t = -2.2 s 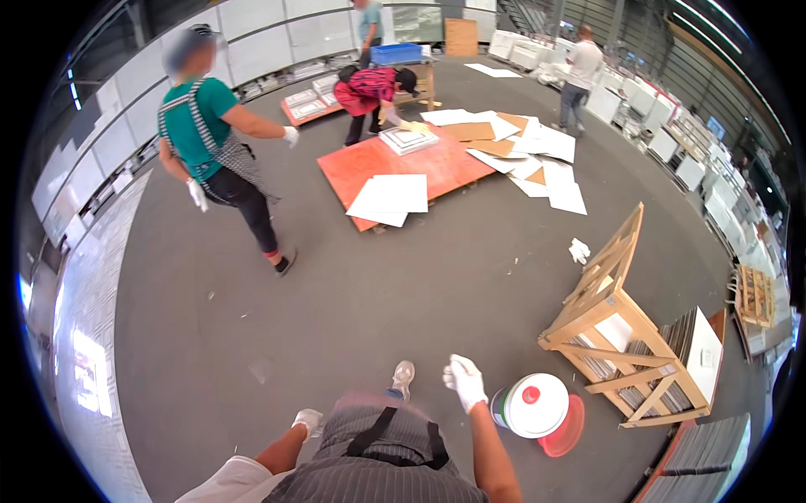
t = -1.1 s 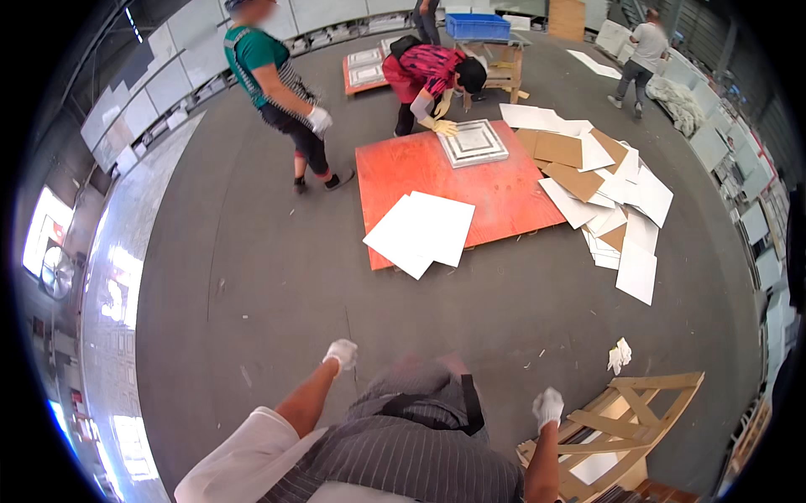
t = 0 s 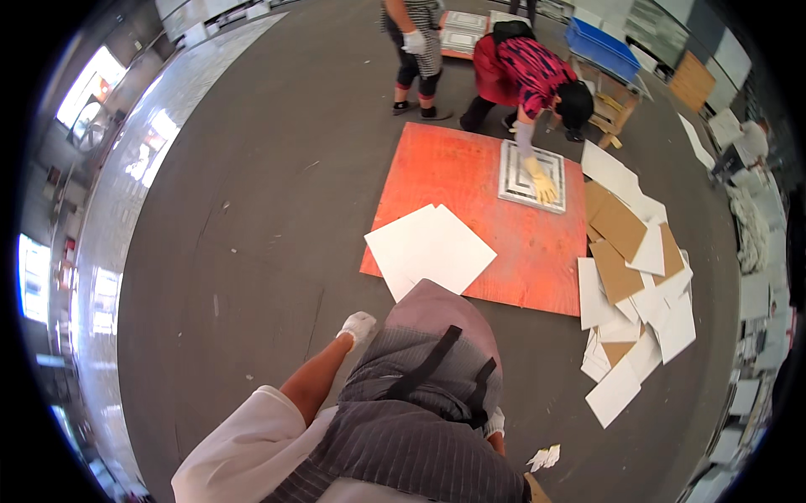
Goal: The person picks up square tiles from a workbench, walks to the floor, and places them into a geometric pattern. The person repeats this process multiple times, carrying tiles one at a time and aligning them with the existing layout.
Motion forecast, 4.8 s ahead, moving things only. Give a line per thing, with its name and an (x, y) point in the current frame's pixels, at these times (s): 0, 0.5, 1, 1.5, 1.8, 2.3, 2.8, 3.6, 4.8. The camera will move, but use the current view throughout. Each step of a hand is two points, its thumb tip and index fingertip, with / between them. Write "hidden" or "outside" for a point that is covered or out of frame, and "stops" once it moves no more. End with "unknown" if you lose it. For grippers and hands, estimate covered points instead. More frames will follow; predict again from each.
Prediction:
square marble tile with gray borders: (531, 175) (531, 175) (531, 175) (531, 175) (531, 175) (531, 175) (531, 175) (532, 177) (590, 228)
left hand: (372, 322)/(374, 325) (333, 377)/(334, 378) (327, 313)/(329, 313) (463, 287)/(462, 290) (518, 248)/(516, 251) (515, 210)/(510, 213) (505, 200)/(492, 196) (502, 189)/(489, 195) (555, 228)/(548, 238)
right hand: (488, 404)/(486, 400) (513, 338)/(511, 336) (494, 342)/(489, 341) (580, 325)/(576, 328) (620, 277)/(615, 280) (589, 238)/(589, 241) (562, 216)/(569, 217) (554, 213)/(561, 217) (608, 277)/(605, 280)

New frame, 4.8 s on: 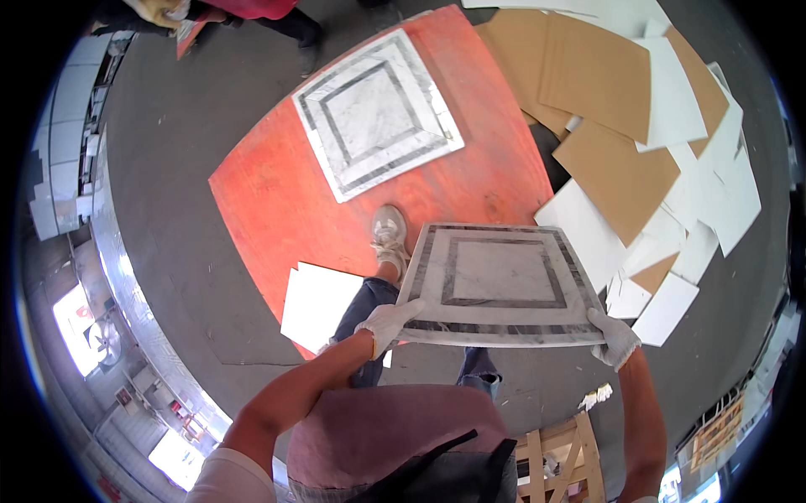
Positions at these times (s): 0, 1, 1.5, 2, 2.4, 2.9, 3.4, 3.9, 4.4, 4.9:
square marble tile with gray borders: (500, 275) (573, 305) (571, 307) (572, 307) (571, 309) (557, 305) (554, 307) (551, 307) (552, 298) (551, 299)
white cardboard separator sheet: hidden hidden hidden (582, 294) (568, 296) (553, 309) (523, 334) (518, 335) (574, 361) (732, 266)
left hand: (422, 298)/(418, 320) (505, 308)/(494, 287) (502, 310)/(492, 290) (503, 304)/(490, 284) (498, 300)/(489, 282) (497, 310)/(489, 287) (501, 317)/(486, 290) (486, 319)/(484, 296) (483, 300)/(479, 292) (486, 300)/(480, 293)
right hand: (592, 309)/(585, 315) (619, 294)/(618, 273) (603, 310)/(605, 292) (613, 292)/(617, 284) (609, 302)/(612, 299) (597, 319)/(589, 315) (575, 351)/(571, 352) (559, 359)/(554, 364) (610, 418)/(604, 414) (643, 354)/(647, 340)

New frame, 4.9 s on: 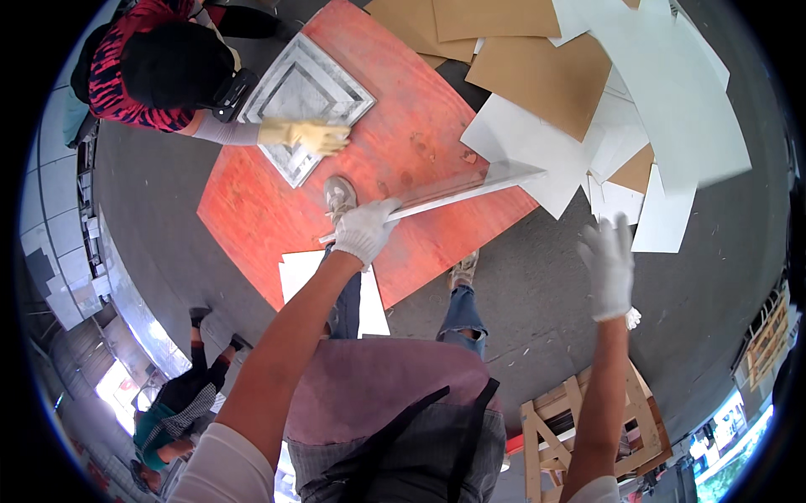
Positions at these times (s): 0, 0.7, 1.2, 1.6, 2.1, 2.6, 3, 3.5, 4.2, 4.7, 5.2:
square marble tile with gray borders: (453, 194) (449, 200) (440, 204) (448, 212) (443, 233) (368, 370) (270, 446) (310, 500) (316, 502) (298, 496) (297, 497)
left hand: (396, 216)/(392, 213) (407, 231)/(404, 216) (369, 219)/(377, 227) (377, 217)/(388, 223) (371, 227)/(382, 229) (252, 417)/(254, 377) (281, 474)/(278, 452) outside/(319, 502) outside outside outside
right hand: (601, 232)/(611, 220) (557, 170)/(541, 177) (549, 184)/(527, 191) (529, 162)/(520, 179) (533, 216)/(522, 217) (576, 340)/(577, 288) (336, 470)/(337, 401) outside/(262, 477) (271, 489)/(262, 474) (255, 475)/(246, 464) (257, 480)/(250, 469)

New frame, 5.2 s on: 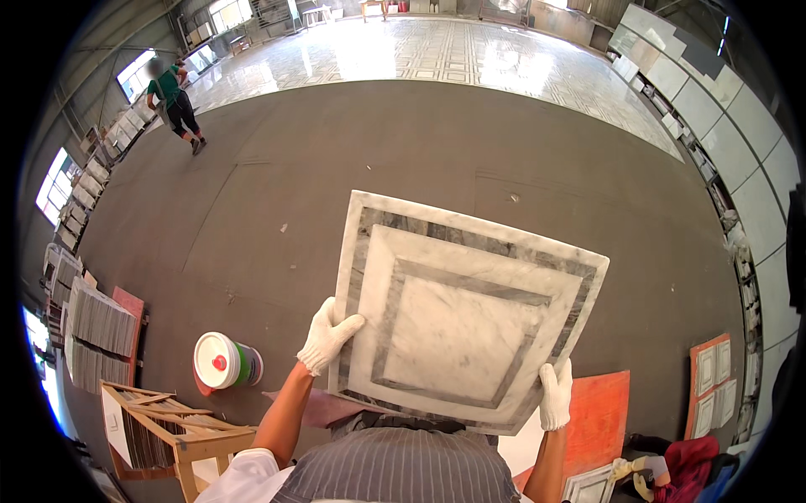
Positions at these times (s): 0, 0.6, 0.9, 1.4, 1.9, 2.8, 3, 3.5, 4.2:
square marble tile with gray borders: (460, 329) (453, 323) (452, 329) (463, 335) (440, 301) (360, 192) (332, 160) (277, 112) (233, 76)
left hand: (362, 318)/(354, 310) (361, 313)/(352, 309) (359, 339)/(348, 327) (389, 363)/(370, 364) (387, 346)/(372, 348) (308, 239)/(299, 238) (271, 190)/(265, 189) (230, 139)/(226, 140) (196, 98)/(193, 102)
right hand: (546, 366)/(550, 351) (553, 365)/(561, 350) (552, 350)/(557, 328) (547, 318)/(546, 299) (515, 271)/(510, 263) (424, 168)/(427, 168) (396, 143)/(400, 145) (334, 97)/(339, 100) (276, 62)/(280, 63)

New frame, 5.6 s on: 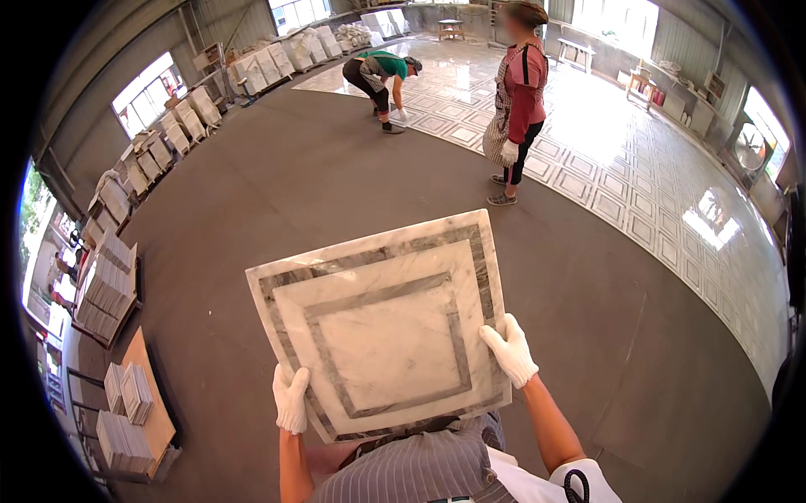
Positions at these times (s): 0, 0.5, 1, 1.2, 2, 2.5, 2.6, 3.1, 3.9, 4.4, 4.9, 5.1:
square marble tile with gray borders: (388, 341) (363, 236) (340, 194) (325, 168) (324, 135) (338, 114) (337, 113) (329, 98) (307, 83) (307, 78) (304, 70) (304, 68)
left hand: (305, 371)/(301, 359) (295, 263)/(293, 258) (284, 215)/(283, 215) (273, 186)/(272, 185) (281, 149)/(282, 148) (298, 123)/(297, 124) (299, 120)/(298, 122) (295, 105)/(294, 107) (279, 95)/(277, 97) (282, 87)/(280, 89) (281, 76)/(281, 77) (282, 75)/(283, 75)
right hand: (484, 327)/(490, 328) (443, 232)/(450, 237) (406, 181)/(414, 185) (386, 159)/(393, 164) (374, 130)/(380, 135) (382, 111)/(387, 115) (381, 109)/(386, 113) (366, 95)/(369, 98) (334, 75)/(339, 78) (331, 71)/(336, 74) (324, 65)/(328, 68) (324, 64)/(328, 67)

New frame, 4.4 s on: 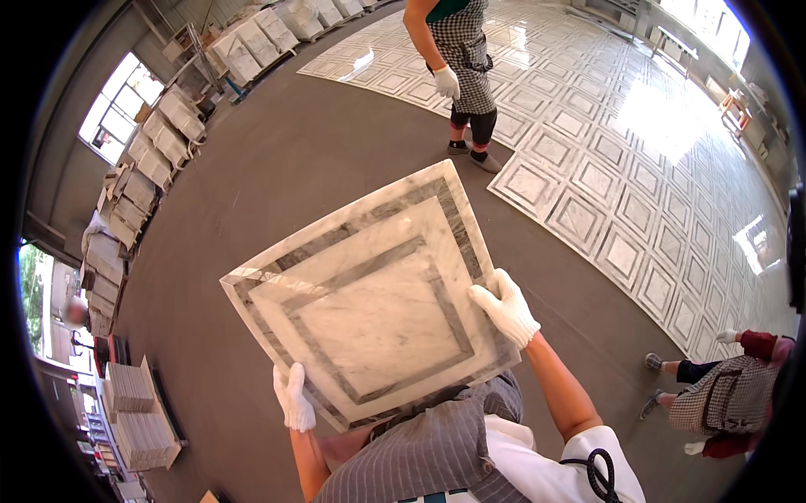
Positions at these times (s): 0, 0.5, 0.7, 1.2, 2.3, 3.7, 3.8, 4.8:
square marble tile with gray borders: (377, 314) (334, 207) (330, 182) (317, 115) (371, 63) (488, 112) (487, 118) (473, 160)
left hand: (297, 365)/(289, 350) (262, 237)/(263, 227) (263, 211)/(265, 203) (259, 156)/(259, 154) (332, 61)/(338, 61) (465, 98)/(463, 103) (464, 104)/(462, 109) (453, 146)/(450, 149)
right hand: (473, 289)/(486, 291) (419, 206)/(432, 214) (409, 179)/(422, 187) (374, 95)/(386, 100) (418, 73)/(422, 77) (524, 127)/(519, 132) (522, 133)/(517, 139) (500, 171)/(499, 180)

